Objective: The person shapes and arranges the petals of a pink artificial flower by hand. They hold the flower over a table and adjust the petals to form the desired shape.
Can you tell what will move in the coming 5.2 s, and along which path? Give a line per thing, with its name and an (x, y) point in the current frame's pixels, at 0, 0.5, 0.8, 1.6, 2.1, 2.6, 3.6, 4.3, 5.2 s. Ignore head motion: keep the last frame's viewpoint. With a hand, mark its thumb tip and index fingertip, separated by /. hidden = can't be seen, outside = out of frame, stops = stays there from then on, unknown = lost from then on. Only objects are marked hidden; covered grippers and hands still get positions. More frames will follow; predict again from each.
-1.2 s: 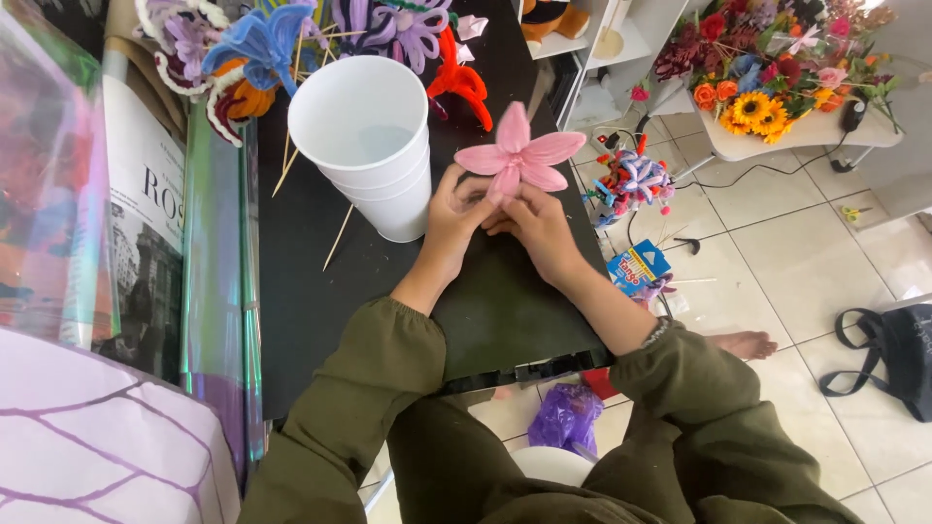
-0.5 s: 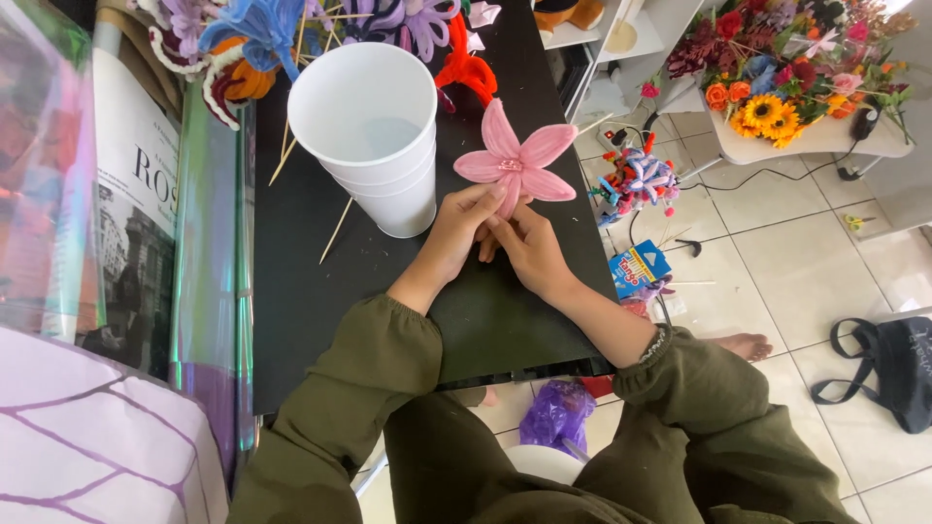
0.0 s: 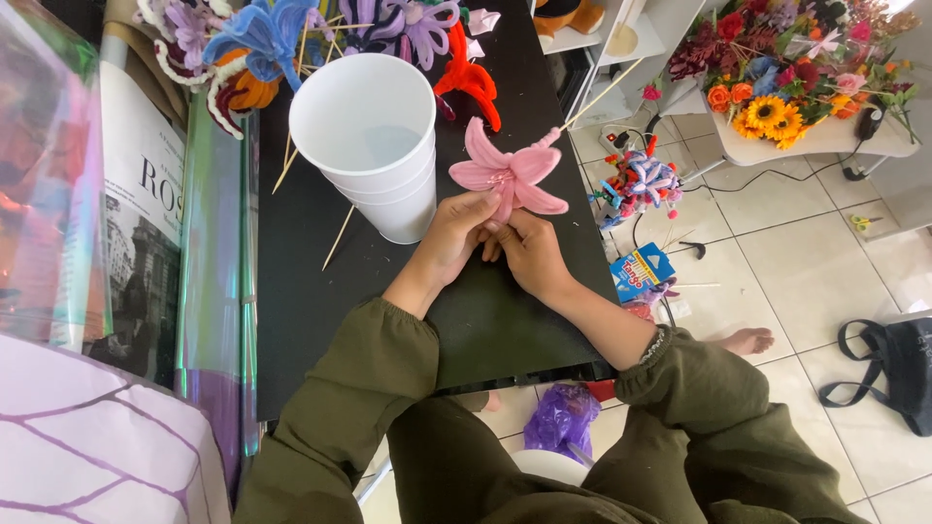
pink pipe-cleaner flower on a wooden stick: (508, 175) (506, 189) (506, 196) (515, 167) (510, 157) (510, 157) stops
right hand: (487, 219)/(483, 238) (488, 228)/(486, 248) (502, 229)/(486, 241) (488, 220)/(484, 229) (514, 200)/(501, 206) (516, 200)/(503, 208) (517, 198)/(503, 212) (528, 199)/(517, 199) (520, 200)/(513, 207)

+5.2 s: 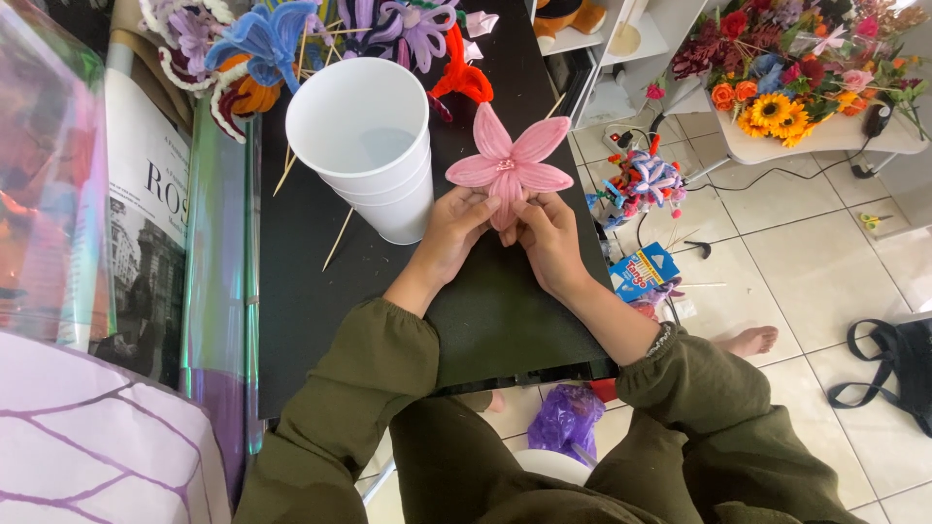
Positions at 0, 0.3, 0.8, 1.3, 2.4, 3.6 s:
pink pipe-cleaner flower on a wooden stick: (508, 164) (508, 165) (512, 166) (513, 162) (496, 182) (493, 187)
right hand: (515, 201)/(509, 208) (507, 204)/(506, 206) (509, 204)/(505, 204) (504, 207)/(506, 206) (501, 210)/(494, 230) (493, 223)/(492, 243)

